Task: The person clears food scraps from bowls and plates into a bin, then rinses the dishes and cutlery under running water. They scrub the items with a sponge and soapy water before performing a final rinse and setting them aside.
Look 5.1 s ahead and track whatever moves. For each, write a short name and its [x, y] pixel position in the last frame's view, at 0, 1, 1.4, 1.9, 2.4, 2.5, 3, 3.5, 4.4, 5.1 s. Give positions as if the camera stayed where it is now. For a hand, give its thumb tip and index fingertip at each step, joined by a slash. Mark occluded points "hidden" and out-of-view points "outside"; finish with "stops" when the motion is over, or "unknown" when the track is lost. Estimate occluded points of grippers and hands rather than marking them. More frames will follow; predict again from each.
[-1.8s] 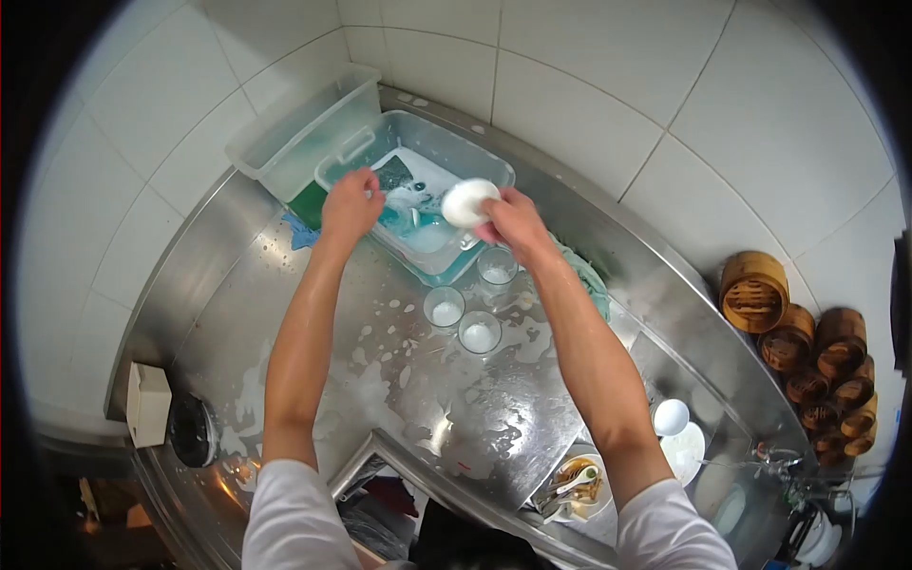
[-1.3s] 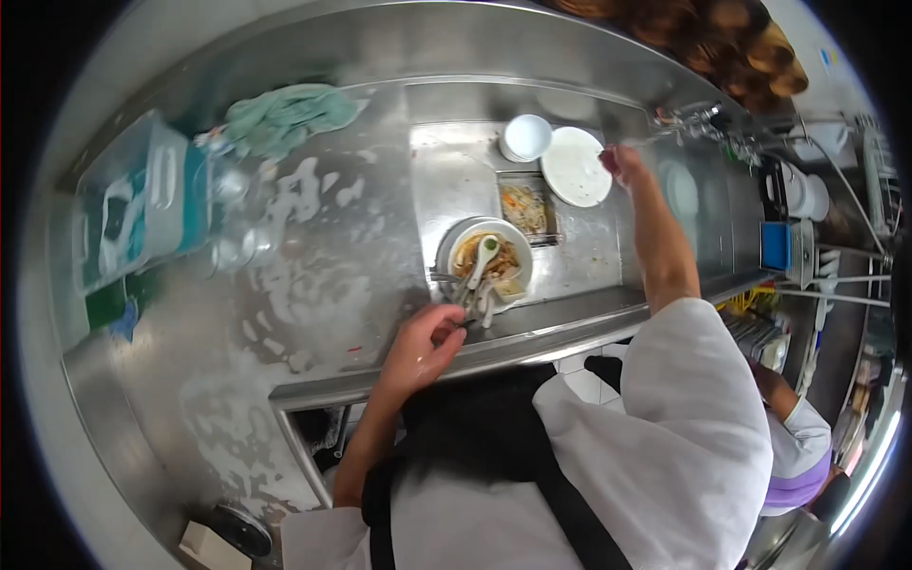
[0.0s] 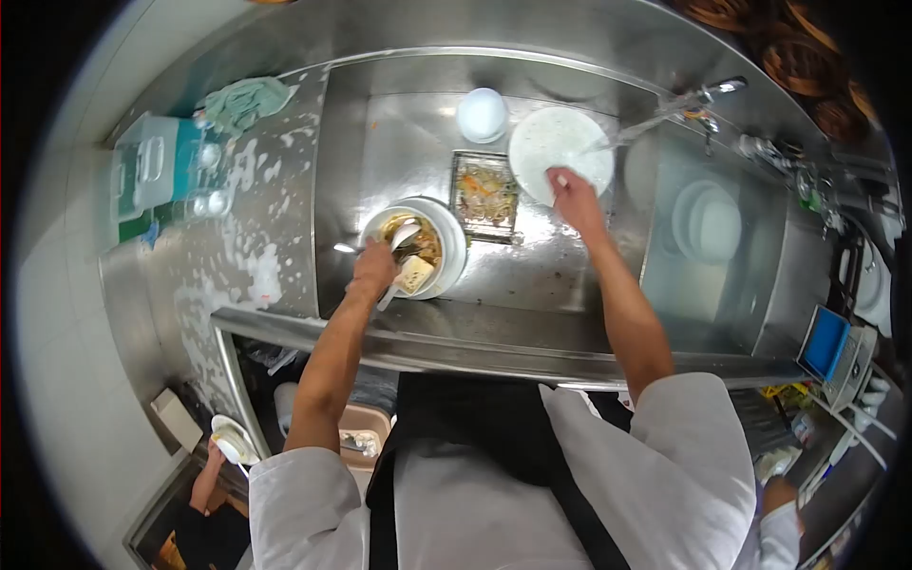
small rectangular white sauce dish: [415, 274] [417, 281] [479, 237] [535, 185] [592, 135] [529, 138] [134, 182] hidden hidden hidden
bunch of metal cutlery: [385, 256] [391, 271] [397, 254] [398, 258] [409, 268] [409, 268] [409, 268] [409, 268] [408, 257] [402, 256]
stack of dirty white plates: [234, 440] [234, 440] [234, 440] [234, 440] [234, 440] [234, 440] [230, 439] [197, 352] [187, 260] [187, 260]
small white bowl: hidden [230, 444] [230, 444] [230, 444] [230, 444] [230, 444] [230, 444] [194, 355] [175, 263] [175, 263]
metal spoon and fork: hidden hidden hidden hidden [248, 458] [248, 458] [248, 458] [206, 376] [173, 299] hidden
left hand: [396, 264]/[384, 251] [399, 283]/[393, 285] [401, 262]/[391, 259] [386, 272]/[369, 247] [230, 431]/[228, 436] [238, 465]/[231, 473] [250, 456]/[250, 455] [211, 376]/[208, 374] [407, 267]/[393, 246] [413, 272]/[425, 269]
right hand: [546, 181]/[542, 175] [418, 268]/[421, 255] [482, 225]/[488, 214] [582, 158]/[580, 153] [588, 124]/[592, 116] [534, 119]/[539, 113] [126, 177]/[124, 165] [128, 240]/[123, 231] [660, 76]/[649, 71] [487, 199]/[477, 192]

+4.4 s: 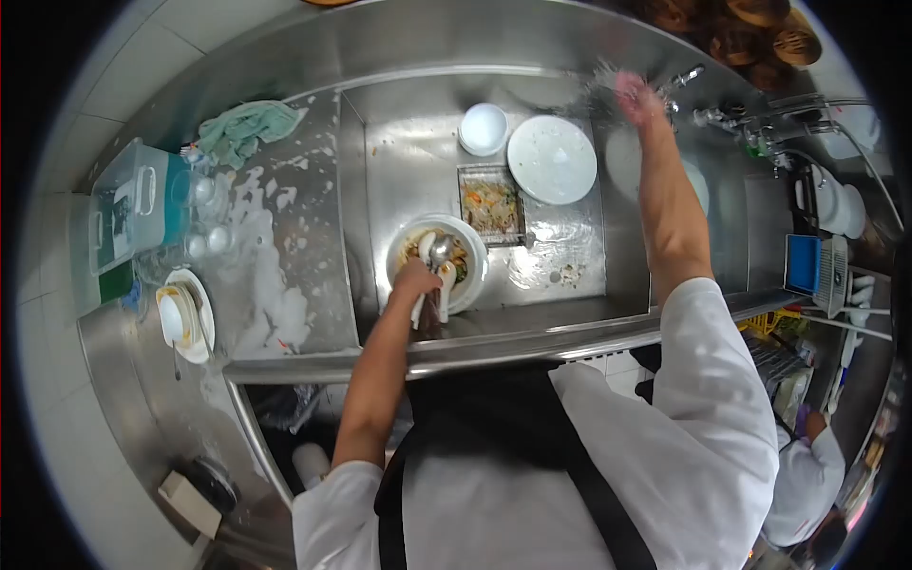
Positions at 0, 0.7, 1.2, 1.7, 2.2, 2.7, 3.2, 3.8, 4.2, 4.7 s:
bunch of metal cutlery: [435, 271] [431, 270] [432, 270] [424, 262] [540, 187] [565, 157] [575, 178] [568, 161] [561, 166] [563, 173]
white ceramic soup spoon: [446, 284] [446, 284] [456, 287] [568, 187] hidden hidden hidden hidden hidden hidden
left hand: [439, 278]/[417, 263] [447, 281]/[455, 278] [443, 256]/[451, 262] [433, 272]/[438, 278] [559, 184]/[559, 192] [557, 167]/[551, 164] [594, 168]/[590, 179] [579, 152]/[575, 155] [575, 155]/[563, 146] [569, 158]/[566, 158]
right hand: [632, 75]/[623, 72] [518, 193]/[507, 189] [464, 266]/[464, 263] [565, 176]/[561, 177] [579, 154]/[579, 153] [591, 134]/[576, 136] [581, 138]/[586, 137] [582, 141]/[582, 141] [574, 146]/[575, 141] [576, 146]/[577, 151]

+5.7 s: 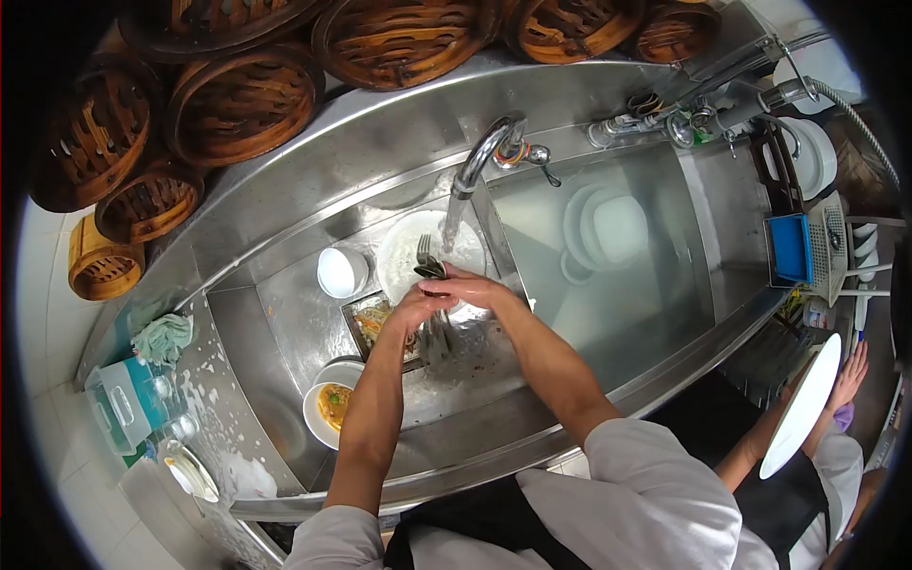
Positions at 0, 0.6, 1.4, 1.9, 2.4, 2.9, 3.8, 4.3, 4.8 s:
bunch of metal cutlery: [432, 292] [411, 290] [426, 260] [428, 264] [423, 267] [495, 240] [98, 484] hidden hidden
small white bowl: [182, 476] [182, 476] [182, 476] [182, 476] [182, 476] [182, 476] [182, 476] [182, 476] [169, 498]
metal spoon and fork: hidden hidden hidden hidden [198, 499] [198, 499] [191, 527] [181, 497] [177, 543]
left hand: [455, 298]/[455, 282] [435, 275]/[430, 284] [444, 255]/[433, 253] [450, 256]/[451, 258] [429, 290]/[384, 261] [215, 506]/[207, 505] [211, 537]/[212, 538] [192, 503]/[190, 506] [183, 535]/[183, 535]
right hand: [424, 280]/[425, 273] [448, 235]/[448, 227] [437, 236]/[438, 249] [442, 256]/[441, 227] [406, 271]/[399, 278] [514, 261]/[529, 259] [92, 489]/[94, 490] [142, 481]/[144, 476] [165, 488]/[158, 481]

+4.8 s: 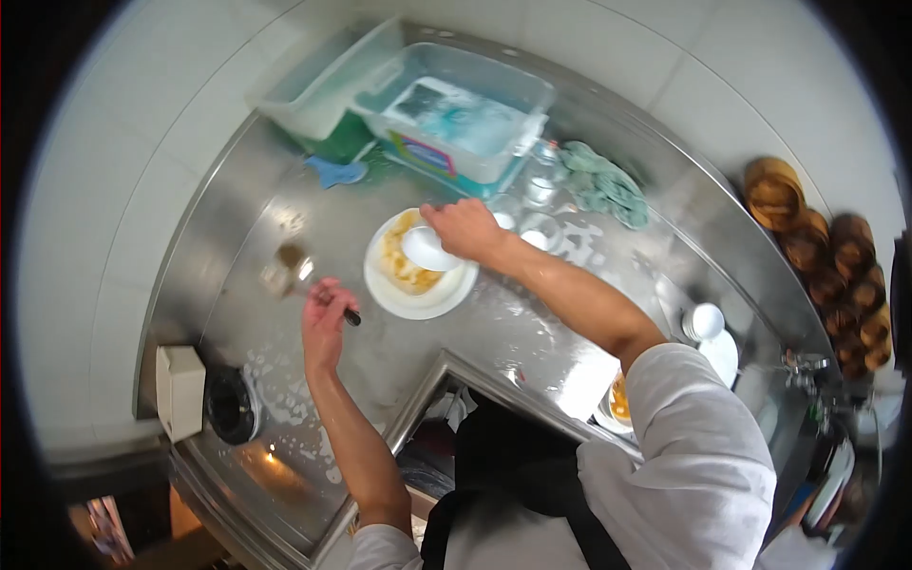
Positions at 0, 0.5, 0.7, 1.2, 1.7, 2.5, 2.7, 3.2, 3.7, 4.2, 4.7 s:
small white bowl: [430, 247] [741, 379] [748, 367] [763, 373] [766, 370] [748, 420] [747, 441] stops
metal spoon and fork: [314, 281] [654, 375] [715, 380] [741, 360] [746, 351] [741, 363] [753, 375] [750, 372] [753, 376] [756, 373] [756, 369]
left hand: [350, 291]/[346, 289] [658, 376]/[652, 388] [710, 393]/[705, 402] [747, 361]/[738, 359] [742, 362]/[739, 363] [743, 364]/[739, 368] [758, 372]/[753, 379] [755, 373]/[750, 379] [745, 384]/[746, 370] [753, 373]/[752, 380] [752, 369]/[749, 376]
right hand: [445, 234]/[439, 214] [738, 386]/[739, 388] [742, 374]/[744, 379] [749, 379]/[747, 381] [749, 376]/[749, 370] [727, 424]/[732, 412] [707, 435]/[705, 426] [755, 359]/[747, 359] [762, 366]/[757, 366] [759, 365]/[756, 364] [758, 363]/[756, 358]

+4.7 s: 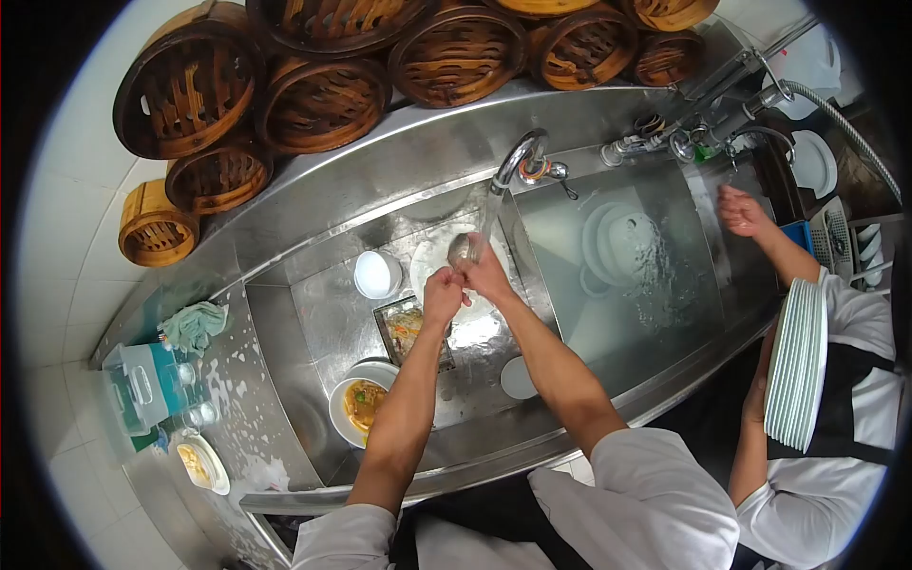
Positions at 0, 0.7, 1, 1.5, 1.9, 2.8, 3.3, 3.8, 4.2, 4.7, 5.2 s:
left hand: [460, 267]/[468, 275] [467, 271]/[474, 281] [467, 274]/[476, 280] [463, 279]/[473, 282] [464, 276]/[473, 278] [446, 275]/[453, 244] [453, 277]/[455, 248] [442, 282]/[450, 256] [449, 282]/[455, 257] [460, 281]/[458, 277] [456, 261]/[457, 262]
right hand: [464, 248]/[462, 241] [470, 249]/[472, 242] [466, 242]/[467, 244] [459, 255]/[460, 252] [468, 247]/[472, 227] [485, 231]/[480, 233] [476, 233]/[474, 236] [463, 238]/[459, 244] [471, 236]/[467, 242] [458, 254]/[461, 258] [466, 260]/[467, 257]

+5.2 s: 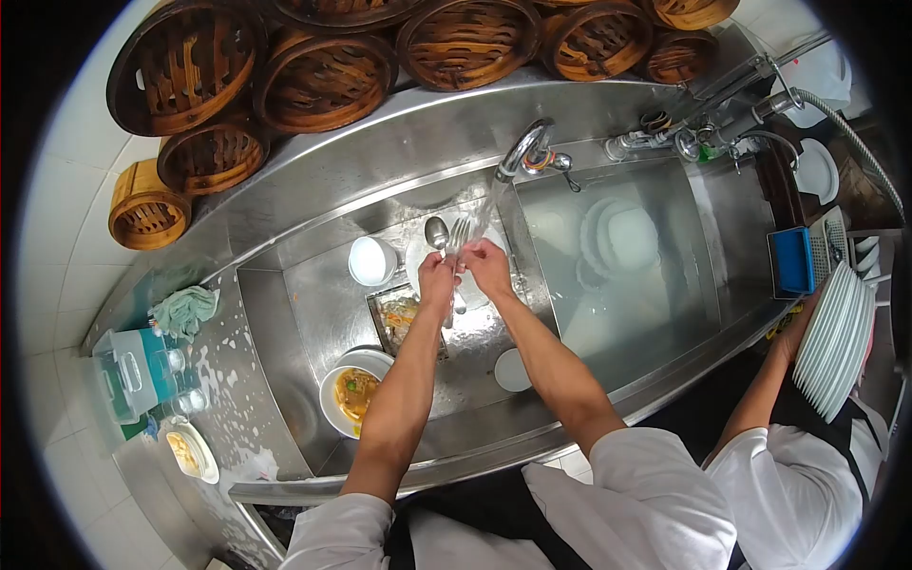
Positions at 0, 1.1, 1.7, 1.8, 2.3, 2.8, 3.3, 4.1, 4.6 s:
metal spoon and fork: [446, 252] [453, 255] [448, 260] [450, 259] [446, 267] [448, 271] [441, 274] [435, 267] [469, 249]
left hand: [454, 250]/[455, 251] [461, 255]/[460, 251] [455, 270]/[455, 263] [456, 270]/[457, 262] [455, 272]/[456, 264] [457, 276]/[457, 267] [450, 272]/[447, 267] [452, 278]/[455, 275] [474, 267]/[479, 262]
right hand: [464, 249]/[465, 245] [475, 238]/[484, 216] [465, 247]/[472, 242] [464, 250]/[474, 243] [466, 262]/[471, 241] [467, 256]/[475, 242] [468, 259]/[471, 245] [453, 256]/[457, 245] [484, 232]/[473, 237]

